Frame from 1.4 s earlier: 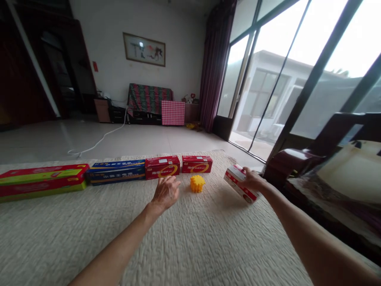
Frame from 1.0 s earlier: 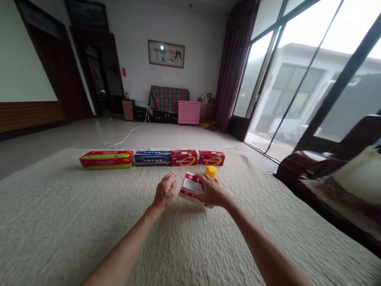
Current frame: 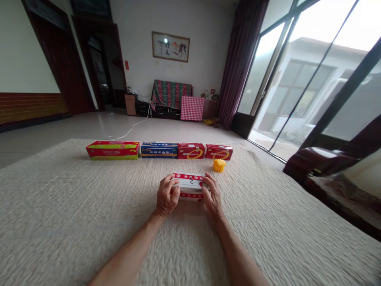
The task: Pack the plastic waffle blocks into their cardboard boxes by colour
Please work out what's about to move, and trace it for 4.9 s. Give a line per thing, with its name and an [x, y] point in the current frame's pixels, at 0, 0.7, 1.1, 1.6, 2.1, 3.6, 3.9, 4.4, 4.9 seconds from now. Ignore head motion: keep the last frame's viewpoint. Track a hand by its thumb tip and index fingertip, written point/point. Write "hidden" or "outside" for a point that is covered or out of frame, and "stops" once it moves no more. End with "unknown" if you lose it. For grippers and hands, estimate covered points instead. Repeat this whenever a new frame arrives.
left hand: [177, 186]/[179, 183] [177, 191]/[182, 178] [176, 190]/[181, 176] [176, 190]/[180, 175] [179, 188]/[179, 174] [165, 179]/[164, 168] [167, 182]/[172, 177] [170, 182]/[176, 178] [175, 174]/[179, 172]
right hand: [204, 187]/[202, 179] [204, 192]/[201, 174] [204, 191]/[201, 176] [202, 186]/[202, 177] [203, 181]/[204, 178] [201, 184]/[207, 173] stops

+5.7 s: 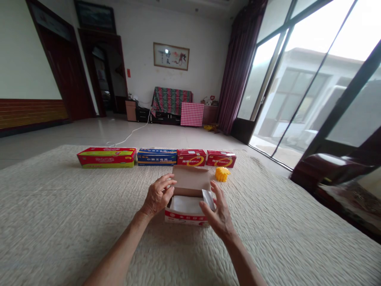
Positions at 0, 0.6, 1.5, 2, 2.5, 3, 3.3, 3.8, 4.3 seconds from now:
red and white cardboard box: [188, 206] [190, 205] [189, 191] [187, 187] [189, 187] [189, 182] [189, 178] stops
left hand: [172, 188]/[177, 184] [171, 188]/[176, 185] [171, 177]/[176, 175] [170, 173]/[173, 171] [172, 172]/[175, 172] [174, 168]/[177, 168] [173, 165]/[176, 165] [188, 199]/[196, 200] [196, 202]/[203, 204]
right hand: [203, 201]/[210, 182] [217, 198]/[215, 200] [210, 186]/[210, 190] [209, 177]/[212, 186] [211, 179]/[212, 183] [209, 180]/[211, 183] [206, 174]/[207, 180] [207, 175]/[212, 182] [231, 173]/[222, 162]

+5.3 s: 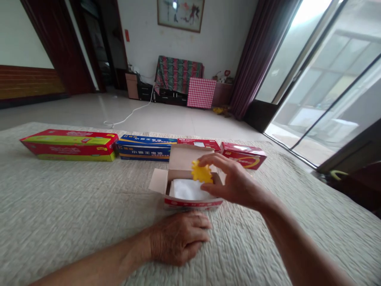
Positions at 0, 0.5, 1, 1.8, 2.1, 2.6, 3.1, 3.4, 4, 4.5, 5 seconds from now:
yellow waffle block: [202, 172] [186, 182] [182, 190] [182, 190] [182, 190] [182, 190] hidden hidden hidden hidden hidden
yellow waffle block with square opening: hidden [244, 180] [245, 180] [246, 180] [240, 170] [186, 178] [180, 189] stops
yellow waffle block: hidden hidden hidden hidden hidden [244, 183] [244, 183] [244, 183] [243, 182] [213, 181] [206, 189]
right hand: [206, 185]/[200, 167] [191, 192]/[183, 177] [215, 170]/[210, 162] [252, 184]/[241, 175] [239, 177]/[232, 163] [189, 186]/[178, 176] [232, 173]/[227, 165] [249, 188]/[240, 171] [248, 183]/[241, 175] [219, 189]/[212, 177] [238, 177]/[232, 168]

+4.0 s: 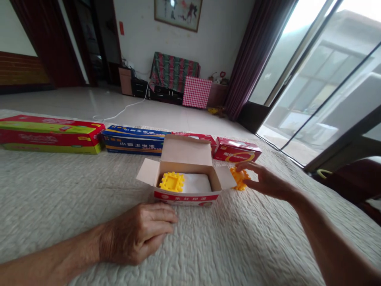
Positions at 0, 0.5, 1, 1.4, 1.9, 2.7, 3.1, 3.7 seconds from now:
yellow waffle block: [239, 175] [208, 172] [201, 183] [201, 183] [201, 183] hidden hidden hidden
yellow waffle block: hidden hidden [239, 177] [240, 175] [235, 159] [202, 183] stops
right hand: [243, 178]/[236, 170] [214, 182]/[207, 169] [234, 169]/[228, 161] [244, 181]/[233, 171] [236, 168]/[232, 156] [213, 181]/[208, 169] [242, 174]/[232, 162] [243, 183]/[233, 174]

